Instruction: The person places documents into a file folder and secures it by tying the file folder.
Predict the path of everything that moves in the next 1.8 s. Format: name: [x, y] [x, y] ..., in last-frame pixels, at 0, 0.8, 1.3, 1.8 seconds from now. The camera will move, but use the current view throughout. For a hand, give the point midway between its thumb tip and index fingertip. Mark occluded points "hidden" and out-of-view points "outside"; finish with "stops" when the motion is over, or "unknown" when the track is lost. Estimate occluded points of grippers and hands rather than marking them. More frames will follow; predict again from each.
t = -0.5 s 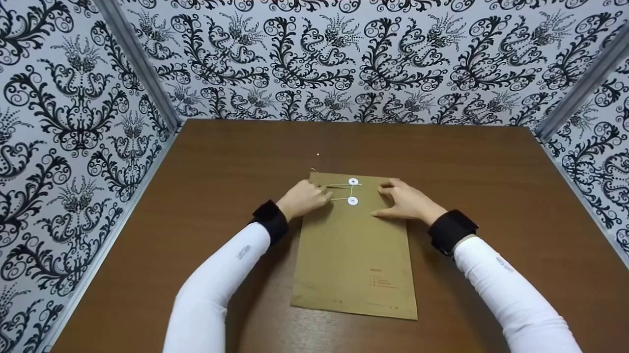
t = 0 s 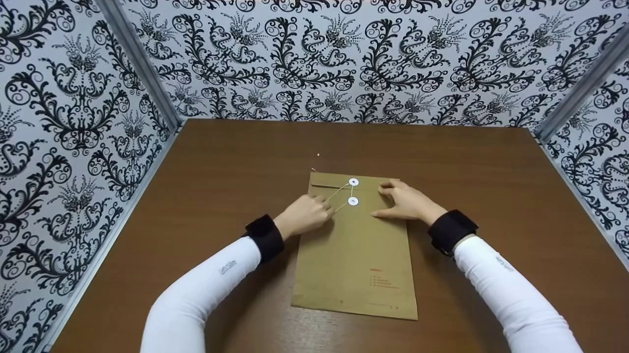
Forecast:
white closure string: [338, 208] [346, 213] stops
left hand: [327, 214] [342, 228] [348, 230] [350, 237]

